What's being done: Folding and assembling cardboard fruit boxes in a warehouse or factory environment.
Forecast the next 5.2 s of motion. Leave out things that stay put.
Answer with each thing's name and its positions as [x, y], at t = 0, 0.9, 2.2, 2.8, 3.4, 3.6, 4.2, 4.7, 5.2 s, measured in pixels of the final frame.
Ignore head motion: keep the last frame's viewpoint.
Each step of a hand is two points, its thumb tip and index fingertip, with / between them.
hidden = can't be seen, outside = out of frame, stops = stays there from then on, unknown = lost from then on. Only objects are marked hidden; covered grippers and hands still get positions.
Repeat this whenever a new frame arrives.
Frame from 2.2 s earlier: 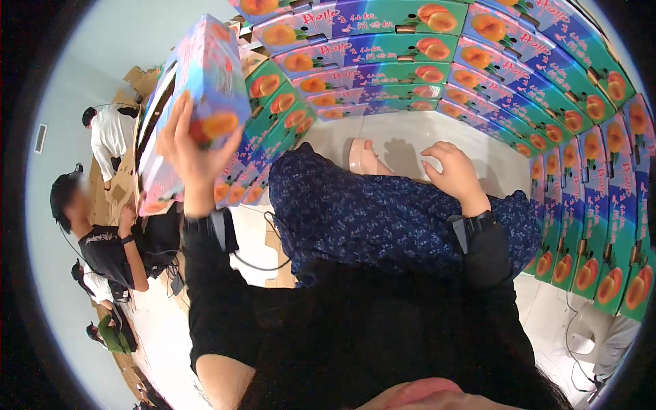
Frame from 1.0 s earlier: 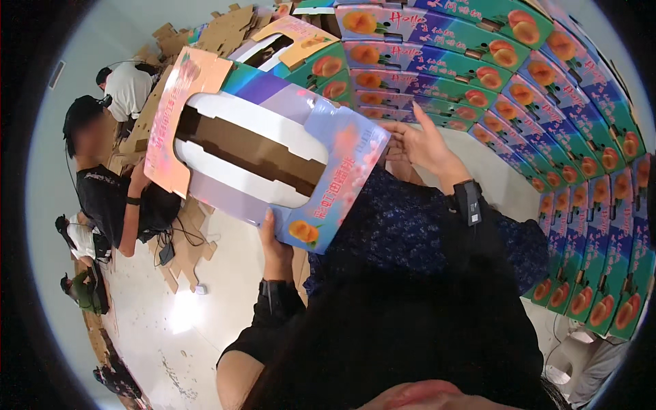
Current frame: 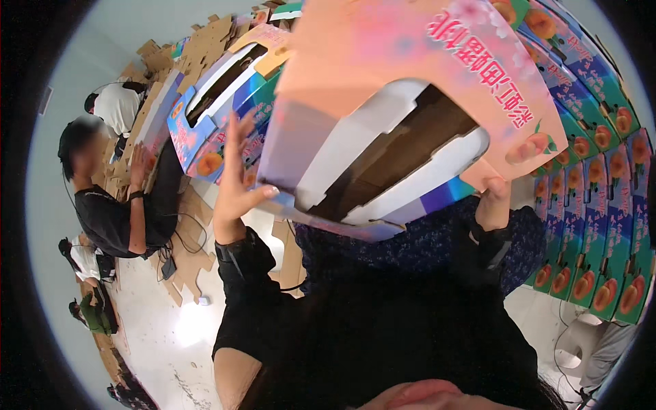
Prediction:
colorful peach-print fruit box: [395, 128] [402, 120] [191, 94] [216, 80] stops
left hand: [279, 192]/[237, 114] [317, 223]/[335, 214] [125, 163]/[144, 150] [149, 136]/[171, 125] [146, 138]/[166, 129] [147, 138]/[166, 128] [148, 136]/[169, 129] [131, 170]/[150, 147] [158, 164]/[166, 145]
right hand: [481, 175]/[488, 144] [537, 175]/[510, 139] [403, 182]/[407, 172] [405, 182]/[409, 175] stops

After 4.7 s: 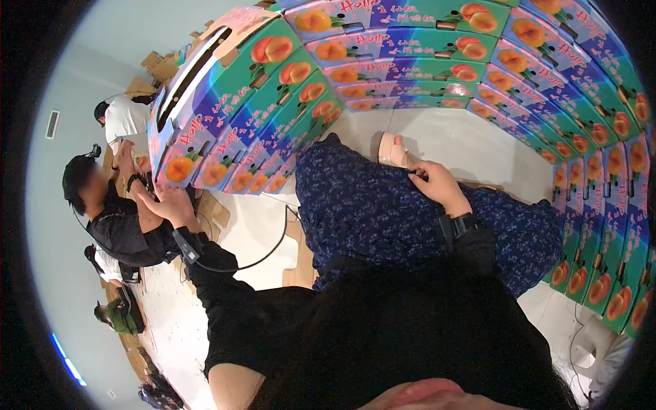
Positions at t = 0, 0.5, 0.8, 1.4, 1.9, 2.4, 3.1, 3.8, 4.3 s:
colorful peach-print fruit box: [210, 94] [210, 94] [210, 94] [210, 94] [210, 94] [210, 94] [210, 101] [216, 106] [223, 107]
stack of peach-print fruit boxes: [264, 132] [264, 132] [264, 132] [267, 133] [267, 135] [268, 135] [271, 137] [274, 147] [273, 149]
left hand: [141, 190]/[157, 165] [165, 181]/[172, 161] [175, 185]/[180, 165] [240, 187]/[237, 177] [246, 187]/[244, 178] [245, 184]/[244, 178] [263, 183]/[257, 182] [273, 188]/[264, 183] [266, 193]/[261, 190]
right hand: [413, 178]/[414, 171] [413, 180]/[415, 173] [412, 183]/[414, 173] [414, 187]/[418, 180] [416, 182]/[419, 177] [415, 182]/[418, 177] [404, 166]/[404, 157] [341, 126]/[344, 102] [333, 126]/[338, 111]

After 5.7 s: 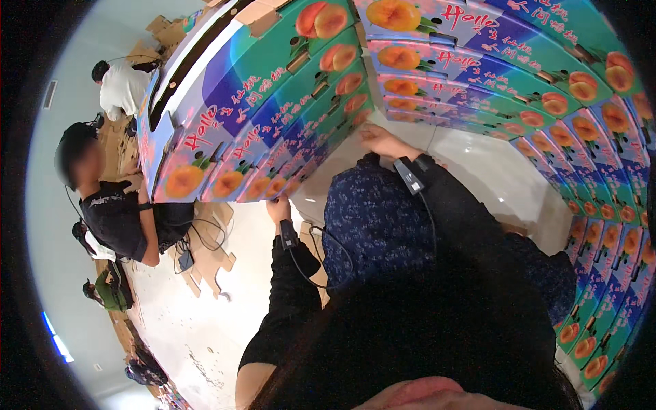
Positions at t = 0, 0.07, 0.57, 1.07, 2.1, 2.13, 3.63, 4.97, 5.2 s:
colorful peach-print fruit box: hidden hidden hidden hidden hidden hidden [183, 254] [240, 243] [237, 258]
left hand: [282, 190]/[277, 187] [281, 193]/[276, 187] [278, 195]/[275, 190] [327, 182]/[311, 167] [311, 182]/[295, 169] [312, 182]/[296, 168] [304, 172]/[301, 174] [265, 213]/[250, 225] [259, 222]/[250, 238]
right hand: [362, 139]/[355, 124] [368, 143]/[361, 131] [468, 219]/[468, 207] [484, 250]/[487, 230] stops

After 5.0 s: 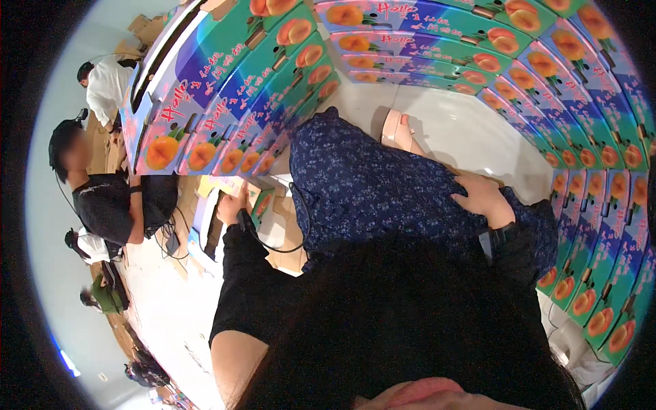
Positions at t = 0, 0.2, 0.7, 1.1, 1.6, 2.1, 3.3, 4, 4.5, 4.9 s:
colorful peach-print fruit box: [223, 217] [221, 231] [146, 286] [137, 343] [119, 362] [131, 271] [181, 134] [128, 108] [143, 85] [143, 86]
left hand: [245, 186]/[233, 201] [239, 193]/[233, 211] [136, 280]/[142, 281] [126, 354]/[132, 338] [159, 345]/[147, 335] [249, 323]/[220, 307] [104, 246]/[98, 209] [112, 213]/[113, 194] [129, 185]/[130, 172] [135, 172]/[133, 167]
right hand: [456, 197]/[459, 181] [457, 197]/[459, 180] [455, 194]/[457, 178] [292, 210]/[267, 132] [203, 355]/[81, 353] [268, 314]/[258, 190] [297, 153]/[297, 68] outside outside outside

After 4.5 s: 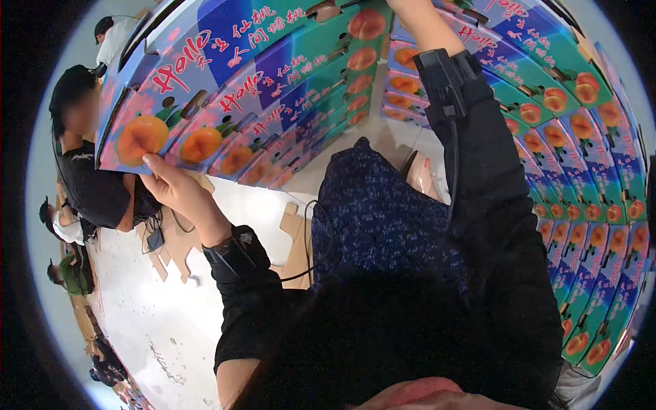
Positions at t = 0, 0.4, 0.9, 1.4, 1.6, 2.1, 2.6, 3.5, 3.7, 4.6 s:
colorful peach-print fruit box: [226, 41] [228, 41] [222, 33] [228, 19] stops
stack of peach-print fruit boxes: [477, 67] [477, 67] [477, 67] [477, 67] [477, 67] [477, 67] [453, 67] [458, 77] [452, 74] [441, 78]
left hand: [146, 159]/[147, 144] [155, 145]/[151, 138] [182, 145]/[159, 137] [234, 159]/[173, 167] [340, 139]/[275, 116] [478, 126]/[453, 84] [406, 102]/[371, 88] [411, 91]/[393, 80] [402, 90]/[388, 78] [391, 87]/[375, 77]
right hand: outside outside [374, 25]/outside [470, 205]/[463, 190] [492, 212]/[488, 199] [499, 206]/[497, 195] [471, 165]/[480, 144] [470, 132]/[474, 128] [465, 131]/[466, 125] [452, 126]/[457, 118]

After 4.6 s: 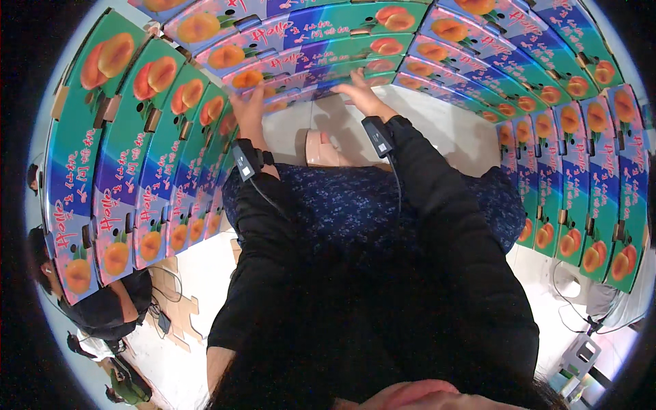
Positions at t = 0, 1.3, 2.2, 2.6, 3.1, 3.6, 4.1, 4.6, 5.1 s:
stack of peach-print fruit boxes: [305, 43] [322, 50] [324, 51] [325, 52] [323, 53] [322, 54] [320, 54] [321, 50] [310, 38]
left hand: [260, 84]/[243, 83] [268, 102]/[248, 93] [268, 105]/[249, 97] [269, 103]/[247, 90] [269, 101]/[248, 93] [266, 104]/[246, 100] [259, 105]/[244, 95] [266, 102]/[246, 94] [278, 86]/[259, 82]
right hand: [335, 84]/[343, 71] [348, 94]/[348, 96] [365, 86]/[360, 92] [370, 79]/[365, 87] [365, 79]/[364, 84] [361, 80]/[360, 85] [358, 81]/[357, 83] [356, 80]/[355, 87] [392, 130]/[385, 134]

